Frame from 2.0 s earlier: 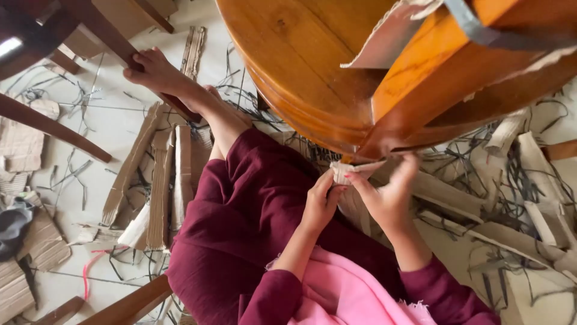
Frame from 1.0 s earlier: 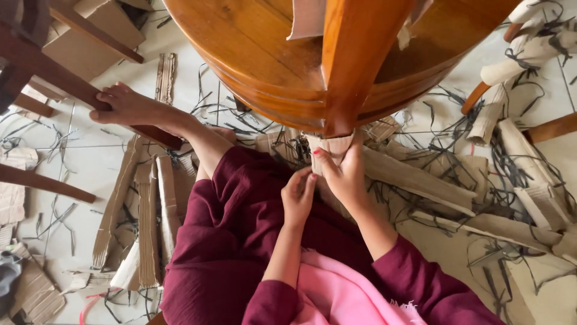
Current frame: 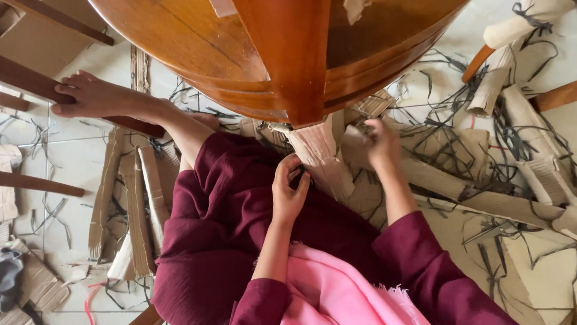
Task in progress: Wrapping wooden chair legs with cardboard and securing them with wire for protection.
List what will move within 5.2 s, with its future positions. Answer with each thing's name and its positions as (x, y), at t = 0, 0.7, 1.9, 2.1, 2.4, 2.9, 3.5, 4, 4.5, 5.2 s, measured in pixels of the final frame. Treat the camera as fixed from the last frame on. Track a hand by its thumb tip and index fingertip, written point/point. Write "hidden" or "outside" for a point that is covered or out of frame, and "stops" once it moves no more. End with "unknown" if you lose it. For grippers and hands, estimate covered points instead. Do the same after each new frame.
corrugated cardboard sleeve: (321, 157) (321, 157) (321, 157) (321, 157) (324, 156) (319, 157) (318, 158) (306, 166) (302, 169) (270, 161)
dark grey tie strip: hidden (367, 150) (374, 123) (359, 116) (349, 111) (290, 123) (269, 138) (278, 140) (285, 152) (311, 153)
long folded brown cardboard strip: (417, 172) (381, 234) stops
left hand: (308, 174)/(300, 160) (303, 174)/(302, 165) (302, 174)/(301, 162) (293, 164)/(293, 154) (290, 121)/(303, 108) (269, 124)/(277, 111) (236, 149)/(251, 128) (261, 157)/(273, 137) (293, 165)/(304, 166) (303, 162)/(317, 151)
right hand: (364, 139)/(366, 123) (362, 157)/(362, 150) (373, 124)/(373, 121) (371, 124)/(364, 109) (350, 115)/(352, 108) (340, 117)/(344, 107) (344, 124)/(345, 115) (311, 139)/(335, 113) (303, 135)/(331, 109) (334, 123)/(342, 119)

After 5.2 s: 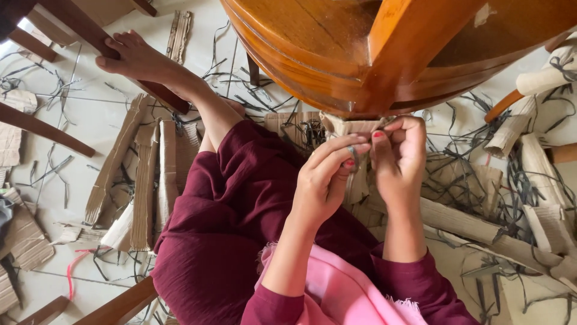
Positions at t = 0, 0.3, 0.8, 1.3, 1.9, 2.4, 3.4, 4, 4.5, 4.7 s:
dark grey tie strip: (355, 152) (367, 167) (369, 166) (375, 171) (384, 157) (363, 147) (380, 136) (379, 149) (385, 143) (380, 147)
left hand: (351, 156)/(366, 149) (367, 149)/(380, 137) (360, 152)/(371, 150) (368, 163)/(375, 161) (363, 165)/(372, 167) (315, 151)/(328, 177) (364, 150)/(369, 142) (386, 161)/(381, 136) (374, 140)/(376, 135) (363, 140)/(372, 134)
right hand: (380, 130)/(387, 128) (366, 157)/(362, 156) (378, 149)/(366, 135) (372, 150)/(374, 147) (383, 160)/(382, 148) (414, 126)/(390, 142) (419, 124)/(409, 132) (396, 149)/(396, 152) (373, 144)/(377, 133) (379, 139)/(379, 142)

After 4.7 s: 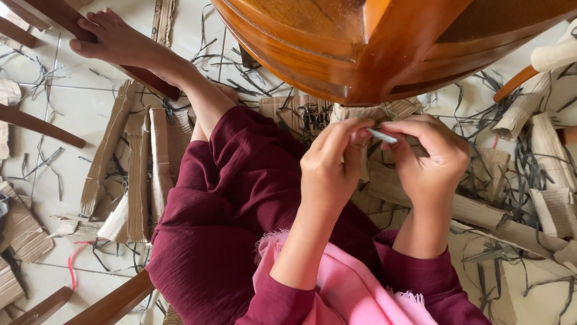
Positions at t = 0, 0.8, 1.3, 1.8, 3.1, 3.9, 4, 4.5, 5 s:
dark grey tie strip: (380, 135) (376, 137) (366, 122) (364, 125) (360, 113) stops
dark grey tie strip: hidden hidden hidden hidden hidden hidden hidden (281, 112) (296, 124)
left hand: (362, 128)/(372, 121) (349, 148)/(352, 120) (357, 135)/(345, 112) (367, 131)/(348, 117) (333, 182)/(329, 187) (329, 187)/(327, 193) (329, 186)/(327, 192) (327, 190)/(326, 193) (326, 191)/(324, 192)
right hand: (380, 126)/(380, 130) (399, 124)/(376, 131) (373, 127)/(371, 128) (370, 136)/(374, 132) (244, 188)/(237, 188) (275, 109)/(272, 99) (277, 106)/(272, 91) (286, 109)/(283, 107) (292, 131)/(293, 122)

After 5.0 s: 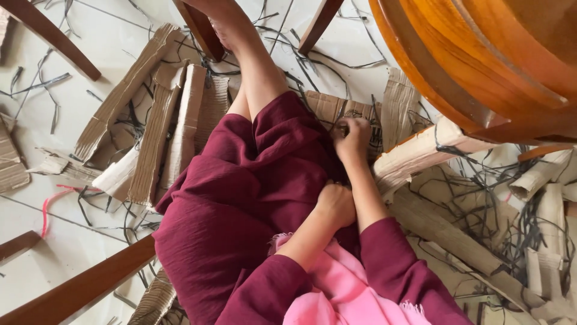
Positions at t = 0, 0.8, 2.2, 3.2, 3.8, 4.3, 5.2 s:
dark grey tie strip: (341, 126) (345, 122) (426, 217) (488, 168) (446, 178) (449, 177) (455, 191)
left hand: (352, 203)/(346, 202) (350, 201)/(342, 202) (365, 194)/(359, 194) (371, 204)/(373, 201) (370, 205)/(374, 203) (403, 153)/(407, 133) (461, 203)/(454, 197)
right hand: (334, 131)/(338, 124) (330, 125)/(342, 122) (440, 191)/(431, 177) (500, 159)/(501, 153) (448, 168)/(440, 161) (456, 167)/(449, 148) (462, 177)/(449, 185)

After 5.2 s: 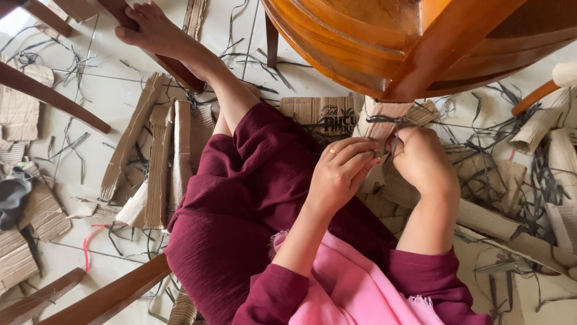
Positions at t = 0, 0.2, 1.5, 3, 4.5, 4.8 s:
dark grey tie strip: (389, 151) (390, 151) (368, 146) (361, 155) (353, 165) (350, 166)
left hand: (380, 156)/(376, 153) (380, 155)/(378, 151) (369, 150)/(371, 152) (364, 151)/(367, 152) stops
right hand: (401, 138)/(397, 149) (400, 147)/(393, 152) (366, 144)/(367, 152) (365, 150)/(363, 149) (371, 148)/(369, 145) (370, 150)/(368, 144)

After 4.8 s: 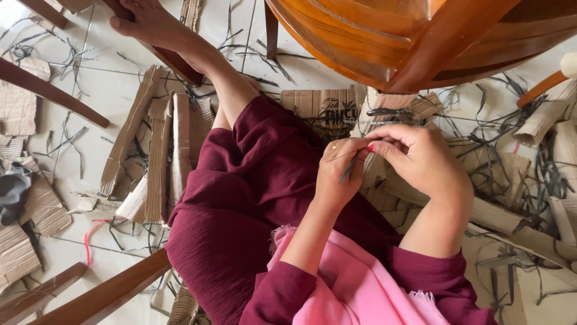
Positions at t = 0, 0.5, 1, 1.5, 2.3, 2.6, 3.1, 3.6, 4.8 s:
dark grey tie strip: (353, 162) (353, 149) (361, 136) (366, 148) (369, 153) (370, 154) (370, 154) (371, 154) (365, 154)
left hand: (368, 145)/(373, 146) (367, 144)/(370, 140) (358, 138)/(359, 135) (362, 141)/(364, 131) (359, 147)/(357, 132) (364, 148)/(358, 134) (362, 151)/(360, 141) (365, 152)/(370, 149) (328, 148)/(341, 154)
right hand: (375, 146)/(372, 141) (376, 149)/(379, 143) (375, 147)/(370, 149) (382, 153)/(378, 159) (381, 158)/(383, 166) (381, 158)/(380, 161) (379, 158)/(376, 160) (379, 157)/(378, 159) (376, 156)/(375, 165)

